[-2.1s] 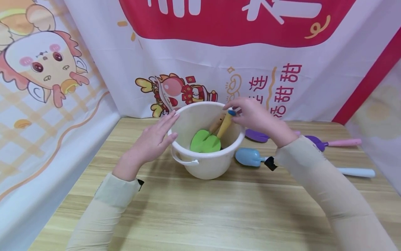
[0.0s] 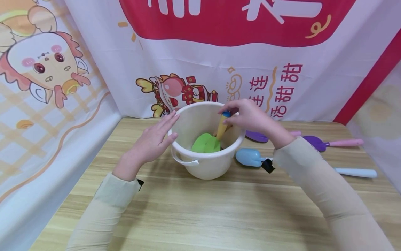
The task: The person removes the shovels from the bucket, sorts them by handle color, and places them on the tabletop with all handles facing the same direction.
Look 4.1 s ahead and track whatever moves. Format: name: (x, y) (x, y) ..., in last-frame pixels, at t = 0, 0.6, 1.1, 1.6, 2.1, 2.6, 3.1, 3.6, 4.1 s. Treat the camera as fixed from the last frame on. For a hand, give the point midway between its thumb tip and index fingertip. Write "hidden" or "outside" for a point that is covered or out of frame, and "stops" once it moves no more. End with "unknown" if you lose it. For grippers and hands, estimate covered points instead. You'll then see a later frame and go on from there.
green shovel with yellow handle: (217, 137) (223, 135) (225, 134) (228, 131) (229, 126) (229, 121) (238, 115) (256, 113) (273, 114)
right hand: (218, 118) (224, 117) (227, 115) (231, 110) (240, 103) (250, 98) (270, 93) (297, 93) (320, 97)

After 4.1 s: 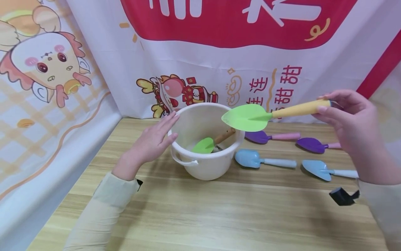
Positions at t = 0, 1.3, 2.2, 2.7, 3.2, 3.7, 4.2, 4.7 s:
green shovel with yellow handle: (271, 115) (300, 124) (298, 146) (290, 156) (282, 167) (279, 179) (277, 184) (274, 189)
right hand: (317, 99) (348, 120) (339, 145) (329, 155) (316, 165) (311, 174) (309, 180) (304, 183)

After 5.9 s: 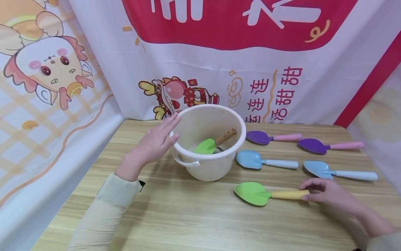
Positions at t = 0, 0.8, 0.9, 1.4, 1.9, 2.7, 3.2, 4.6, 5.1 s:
right hand: (296, 192) (299, 190) (301, 188) (302, 171) (294, 142) (252, 120) (224, 126) (221, 135) (223, 136)

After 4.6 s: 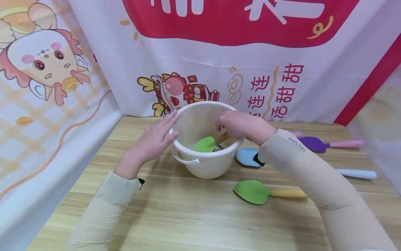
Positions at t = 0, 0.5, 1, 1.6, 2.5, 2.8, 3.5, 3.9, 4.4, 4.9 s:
green shovel with brown wooden handle: (216, 141) (216, 142) (213, 141) (209, 136) (204, 134) (205, 130) (213, 123) (218, 118) (225, 115) (237, 112)
right hand: (221, 133) (223, 133) (222, 134) (213, 129) (203, 122) (204, 116) (216, 108) (224, 103) (237, 103) (255, 99)

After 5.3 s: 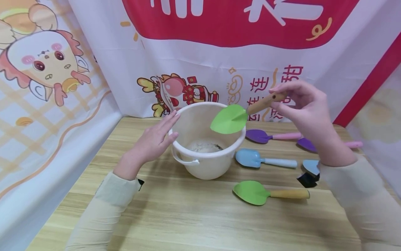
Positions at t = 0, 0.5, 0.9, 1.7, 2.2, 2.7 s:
green shovel with brown wooden handle: (247, 112) (263, 108) (281, 108) (304, 122) (308, 137) (316, 148)
right hand: (269, 97) (291, 91) (313, 92) (337, 110) (339, 125) (346, 137)

